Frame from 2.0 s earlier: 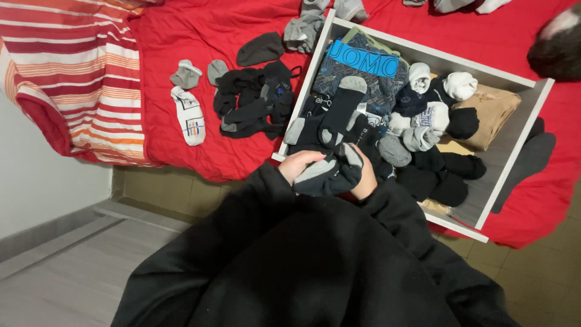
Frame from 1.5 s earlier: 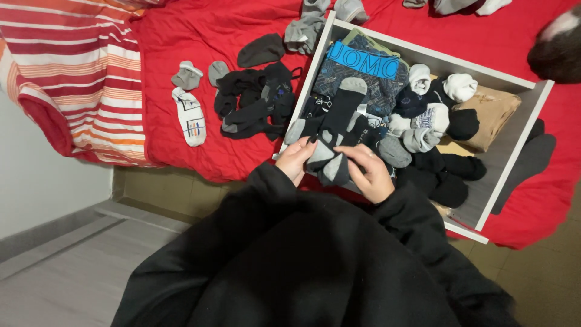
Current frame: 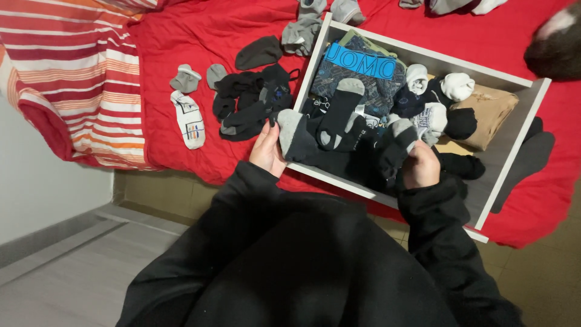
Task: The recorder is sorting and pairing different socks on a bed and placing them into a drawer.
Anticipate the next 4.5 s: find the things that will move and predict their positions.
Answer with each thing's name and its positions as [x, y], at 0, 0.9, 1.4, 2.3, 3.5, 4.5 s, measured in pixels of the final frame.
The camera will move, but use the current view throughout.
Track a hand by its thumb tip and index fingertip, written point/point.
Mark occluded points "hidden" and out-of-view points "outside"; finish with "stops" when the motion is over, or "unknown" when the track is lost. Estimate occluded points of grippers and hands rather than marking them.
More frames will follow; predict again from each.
black sock with gray toe and heel: [396, 147] [322, 150] [327, 153] [334, 161] [315, 157] [336, 140]
left hand: [272, 124]/[284, 112] [285, 131]/[295, 127] [273, 129]/[281, 131] [283, 142]/[287, 137] [301, 162]/[307, 157] [305, 160]/[311, 157]
right hand: [408, 143]/[394, 126] [347, 164]/[340, 146] [380, 163]/[381, 158] [383, 158]/[379, 157] [386, 157]/[384, 150] [357, 137]/[357, 128]

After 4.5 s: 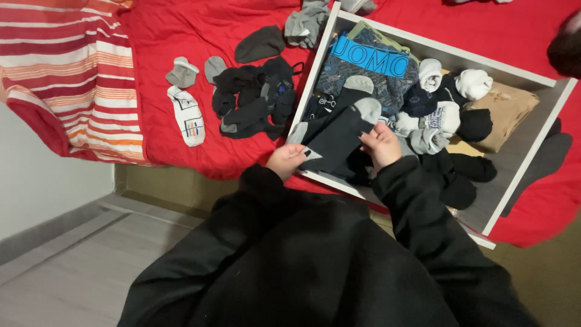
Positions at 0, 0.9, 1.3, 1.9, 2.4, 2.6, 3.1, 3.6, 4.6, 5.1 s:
black sock with wide gray toe: [353, 93] [344, 109] [350, 142] [342, 162] [339, 143] [330, 140] [307, 140] [311, 144] [241, 135] [264, 164]
black sock with gray toe and heel: [339, 136] [285, 128] [296, 119] [327, 119] [318, 131] [308, 132] [283, 130] [290, 140] [230, 139] [272, 168]
black sock with gray toe and heel: hidden hidden hidden hidden hidden hidden hidden hidden [346, 169] [359, 172]
left hand: [306, 157]/[313, 153] [265, 124]/[275, 120] [282, 120]/[291, 112] [314, 147]/[323, 135] [324, 147]/[333, 140] [309, 144]/[319, 131] [293, 150]/[293, 129] [304, 155]/[294, 127] [238, 140]/[232, 121] [248, 158]/[255, 135]
right hand: [361, 134]/[361, 124] [348, 107]/[351, 105] [363, 134]/[351, 124] [351, 155]/[342, 137] [365, 155]/[371, 129] [362, 174]/[366, 150] [361, 179]/[358, 172] [375, 168]/[370, 156] [368, 178]/[379, 165] [397, 175]/[391, 169]

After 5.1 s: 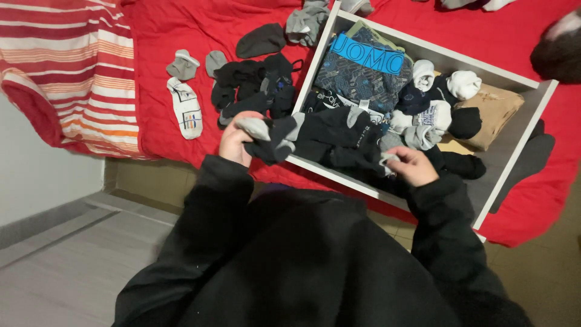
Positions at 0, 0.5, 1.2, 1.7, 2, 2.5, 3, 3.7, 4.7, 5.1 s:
black sock with wide gray toe: [264, 138] [304, 182] [303, 179] [288, 172] [286, 173] [282, 170] [287, 172] [304, 185] [312, 182] [314, 178]
black sock with gray toe and heel: [354, 160] [379, 177] [360, 142] [350, 149] [343, 163] [331, 148] [341, 139] [363, 153] [337, 161] [334, 153]
left hand: [248, 137]/[256, 114] [315, 149]/[326, 139] [308, 154]/[316, 147] [294, 145]/[301, 142] [288, 156]/[291, 154] [281, 151]/[283, 139] [285, 153]/[289, 136] [320, 151]/[333, 148] [322, 149]/[326, 148] [317, 143]/[319, 141]
right hand: [390, 163]/[385, 159] [414, 152]/[409, 146] [411, 138]/[408, 128] [411, 140]/[410, 137] [389, 157]/[388, 155] [379, 150]/[378, 146] [400, 140]/[402, 133] [382, 147]/[388, 131] [345, 161]/[348, 155] [347, 164]/[348, 157]

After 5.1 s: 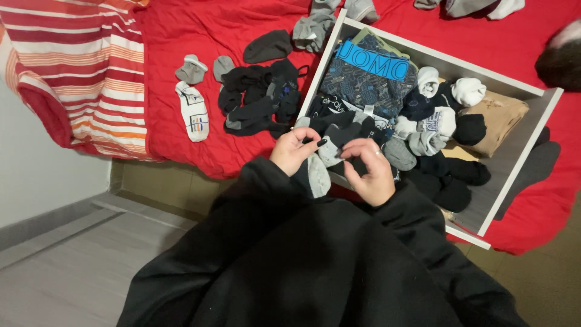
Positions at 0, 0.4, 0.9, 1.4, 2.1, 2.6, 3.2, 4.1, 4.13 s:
black sock with wide gray toe: [314, 178] [300, 188] [299, 172] [304, 184] [318, 157] [376, 149] [380, 151] [372, 136] [375, 135]
black sock with gray toe and heel: hidden hidden hidden hidden hidden [353, 155] [326, 151] [329, 128] [327, 127]
black sock with gray toe and heel: [334, 153] [325, 170] [349, 155] [321, 151] [302, 123] [303, 130] [305, 130] [298, 130] [296, 129]
left hand: [318, 143]/[319, 141] [315, 152]/[320, 150] [302, 132]/[305, 130] [318, 151]/[323, 150] [298, 127]/[304, 120] [300, 131]/[304, 125] [307, 131]/[325, 135] [310, 128]/[311, 117] [307, 127]/[309, 117]
right hand: [347, 164]/[348, 156] [345, 167]/[344, 140] [368, 151]/[357, 149] [342, 187]/[322, 166] [330, 174]/[324, 152] [390, 144]/[377, 130] [402, 135]/[380, 127] stops

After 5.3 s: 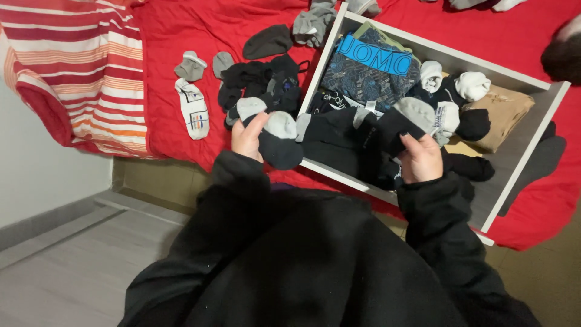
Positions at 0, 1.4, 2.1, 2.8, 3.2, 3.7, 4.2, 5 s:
black sock with wide gray toe: [402, 126] [287, 133] [321, 146] [349, 146] [369, 137] [390, 132] [369, 108] [374, 137]
black sock with gray toe and heel: [281, 141] [279, 177] [289, 189] [294, 181] [299, 176] [311, 165] [317, 145] [303, 131]
black sock with gray toe and heel: [247, 114] hidden [310, 186] [307, 165] [305, 152] [299, 143] [294, 127] [283, 125]
black sock with gray toe and lettered cuff: [336, 127] [341, 130] [363, 141] [371, 125] [378, 115] [388, 110] [347, 76] [341, 102]
left hand: [262, 113]/[265, 104] [266, 144]/[281, 125] [290, 150]/[310, 142] [305, 149]/[314, 151] [303, 149]/[319, 130] [300, 159]/[307, 116] [299, 153]/[287, 96] [291, 134]/[291, 109]
right hand: [406, 135]/[400, 121] [380, 140]/[390, 128] [370, 142]/[374, 128] [393, 133]/[382, 127] [418, 128]/[404, 121] [431, 123]/[411, 116] [419, 110]/[393, 96] [398, 155]/[395, 162]

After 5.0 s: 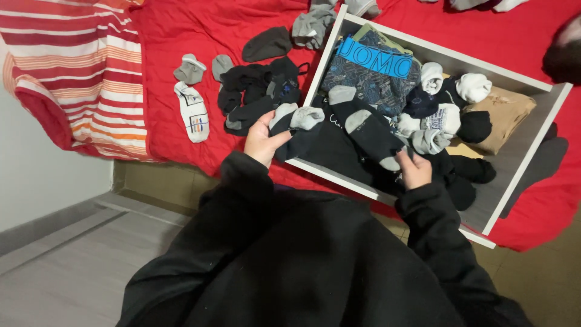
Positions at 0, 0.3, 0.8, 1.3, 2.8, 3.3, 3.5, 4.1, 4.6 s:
black sock with wide gray toe: [374, 135] [377, 133] [360, 123] [360, 112] stops
black sock with gray toe and heel: [303, 130] [303, 127] [312, 128] [317, 134] [356, 129] [356, 129] [354, 130] [348, 135] [335, 151]
black sock with gray toe and heel: [283, 124] [280, 129] [288, 136] [293, 141] [301, 143] [302, 141] [306, 141] [304, 141] [315, 133]
left hand: [291, 133]/[291, 108] [285, 127]/[283, 110] [289, 128]/[286, 108] [295, 131]/[294, 114] [300, 144]/[297, 118] [302, 147]/[299, 119] [304, 145]/[302, 117] [298, 136]/[298, 115] [311, 142]/[317, 125]
right hand: [398, 153]/[395, 160] [397, 145]/[400, 143] [377, 150]/[377, 140] [373, 152]/[375, 147] [378, 136]/[380, 129] [383, 135]/[384, 131] [368, 131]/[364, 123] [361, 141]/[358, 128] [350, 160]/[341, 138]

